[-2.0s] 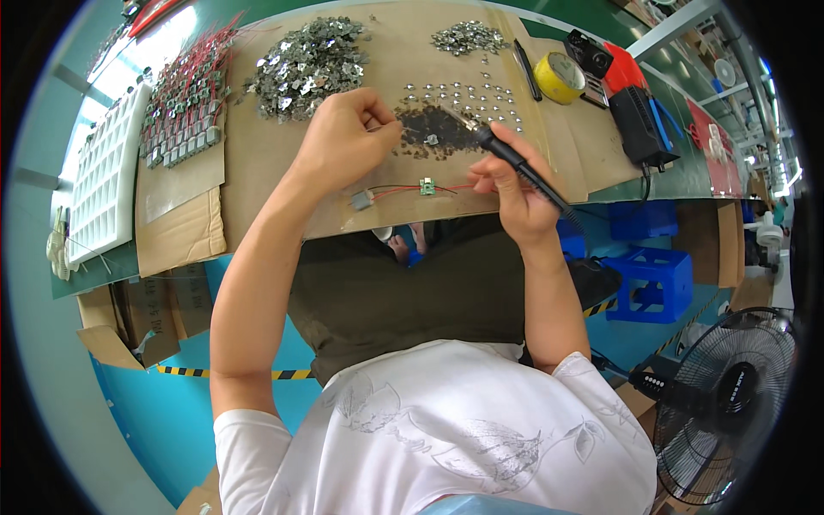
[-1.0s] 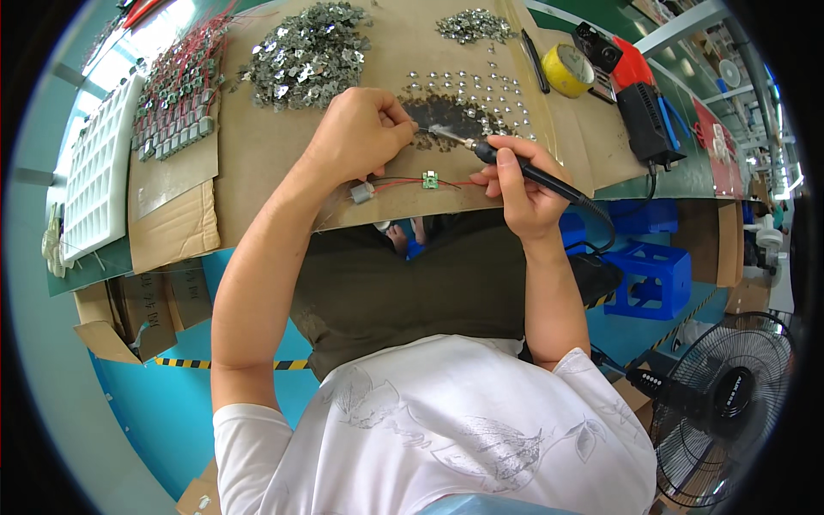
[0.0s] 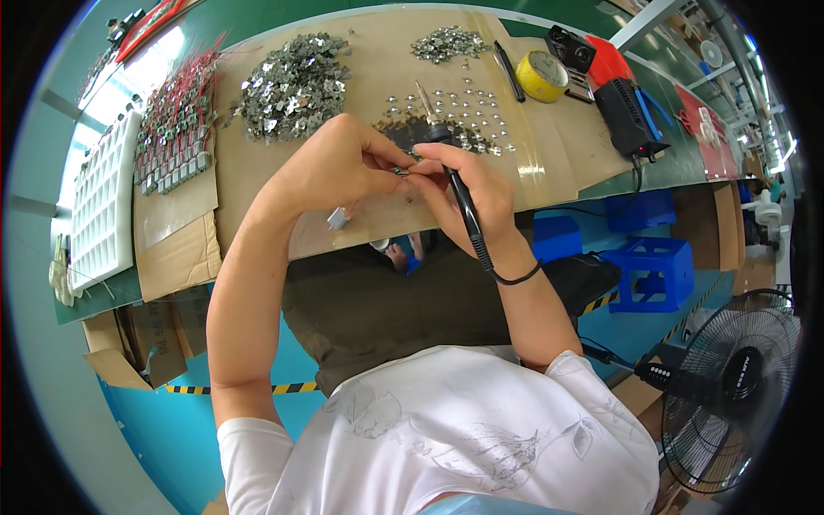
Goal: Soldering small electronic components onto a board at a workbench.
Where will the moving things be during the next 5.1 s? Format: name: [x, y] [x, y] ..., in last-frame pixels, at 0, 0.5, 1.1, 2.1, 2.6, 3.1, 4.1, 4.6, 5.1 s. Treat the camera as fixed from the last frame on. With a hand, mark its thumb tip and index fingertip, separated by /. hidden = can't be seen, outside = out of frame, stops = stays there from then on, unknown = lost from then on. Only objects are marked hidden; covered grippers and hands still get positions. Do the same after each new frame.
black soldering iron: [452, 174] [443, 187] [490, 174] [487, 175] [496, 176] [498, 159] [470, 168] stops
square metal contact plate: [416, 150] [416, 150] [416, 150] [416, 150] [416, 150] [416, 150] [416, 150] [416, 150] [387, 139]
small metal spring contact: hidden hidden hidden hidden hidden [464, 139] [439, 154] stops
left hand: [395, 188]/[399, 172] [397, 157]/[392, 151] [396, 157]/[387, 151] [396, 156]/[384, 152] [396, 156]/[385, 152] [392, 157]/[385, 156] [396, 158]/[386, 153] [396, 157]/[385, 153] [368, 146]/[358, 144]
right hand: [418, 175]/[425, 144] [425, 189]/[424, 164] [474, 170]/[472, 158] [470, 170]/[468, 161] [479, 170]/[477, 157] [478, 144]/[473, 129] [452, 159]/[443, 141] stops

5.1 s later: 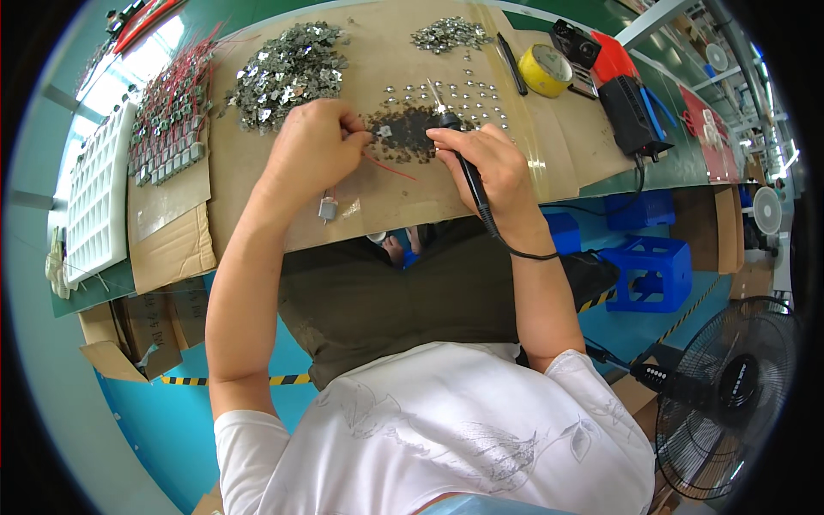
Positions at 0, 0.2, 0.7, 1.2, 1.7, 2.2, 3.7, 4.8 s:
black soldering iron: [463, 160] [462, 159] [516, 159] [510, 180] [507, 180] [506, 180] [517, 180] [510, 179]
thin solder wire: hidden hidden [407, 173] [403, 161] [420, 153] [422, 152] [398, 140] hidden
square metal contact plate: [384, 130] [370, 122] [369, 120] [369, 120] [369, 120] [369, 120] [371, 119] hidden
left hand: [364, 138]/[354, 135] [352, 129]/[339, 113] [421, 166]/[411, 164] [417, 156]/[407, 159] [416, 156]/[407, 159] [418, 155]/[408, 158] [405, 149]/[396, 143] [409, 153]/[404, 149]
right hand: [445, 151]/[437, 132] [445, 151]/[436, 132] [491, 160]/[500, 135] [495, 169]/[494, 164] [494, 169]/[490, 165] [493, 169]/[489, 165] [505, 166]/[500, 157] [492, 167]/[491, 164]

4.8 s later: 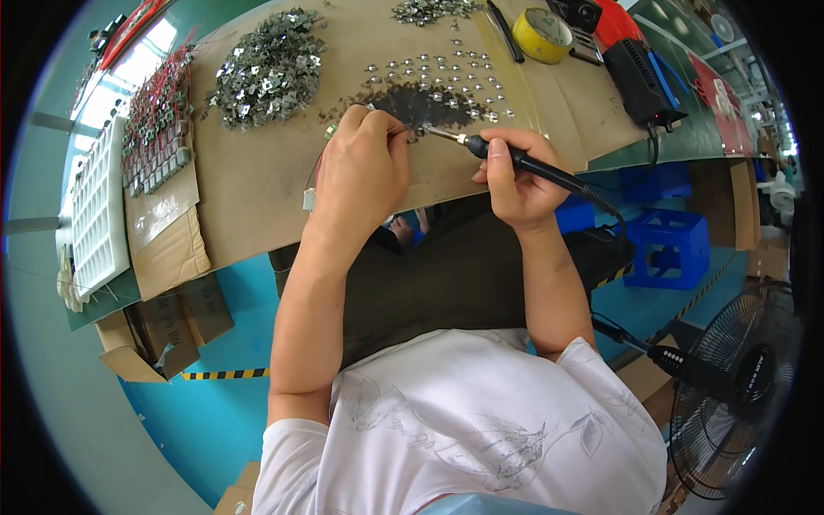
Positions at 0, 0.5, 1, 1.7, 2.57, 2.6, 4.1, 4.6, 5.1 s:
black soldering iron: [509, 154] [506, 154] [505, 154] [506, 154] [448, 44] [430, 41] [493, 114] [477, 109] [487, 110]
small motor with wires and green circuit board: [309, 200] [312, 201] [312, 200] [312, 199] [332, 193] [332, 192] [325, 193] [353, 136] hidden
left hand: [398, 134]/[392, 130] [406, 132]/[400, 129] [407, 131]/[400, 129] [407, 131]/[400, 129] [412, 143]/[410, 135] [410, 145]/[410, 135] [414, 135]/[408, 130] [355, 173]/[331, 177] [134, 163]/[133, 164]
right hand: [488, 143]/[487, 139] [487, 143]/[484, 138] [488, 143]/[485, 137] [489, 142]/[488, 135] [426, 38]/[408, 19] [402, 35]/[382, 20] [470, 107]/[451, 86] [455, 107]/[438, 85] [455, 103]/[449, 80]

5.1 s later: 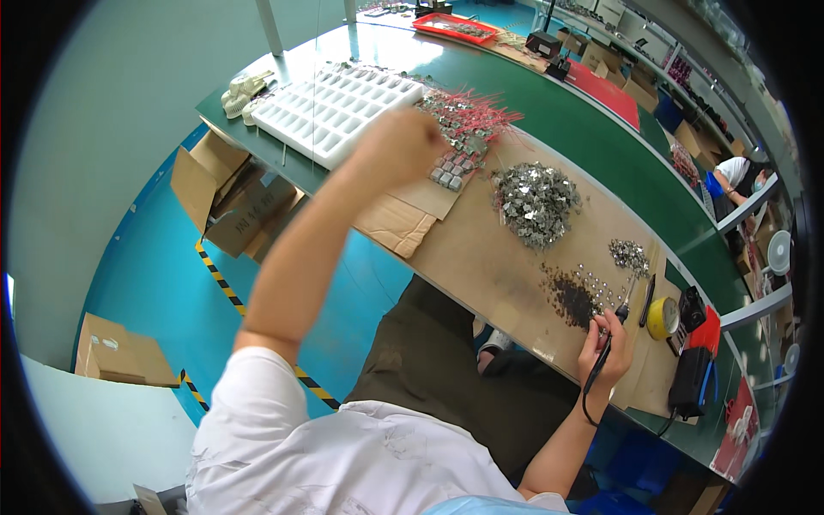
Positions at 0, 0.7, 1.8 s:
black soldering iron: [609, 339] [605, 344] [587, 339]
left hand: [438, 145]/[431, 142] [344, 65]/[331, 80] [376, 125]/[360, 126]
right hand: [597, 321]/[608, 309] [590, 328]/[599, 317] [584, 334]/[588, 313]

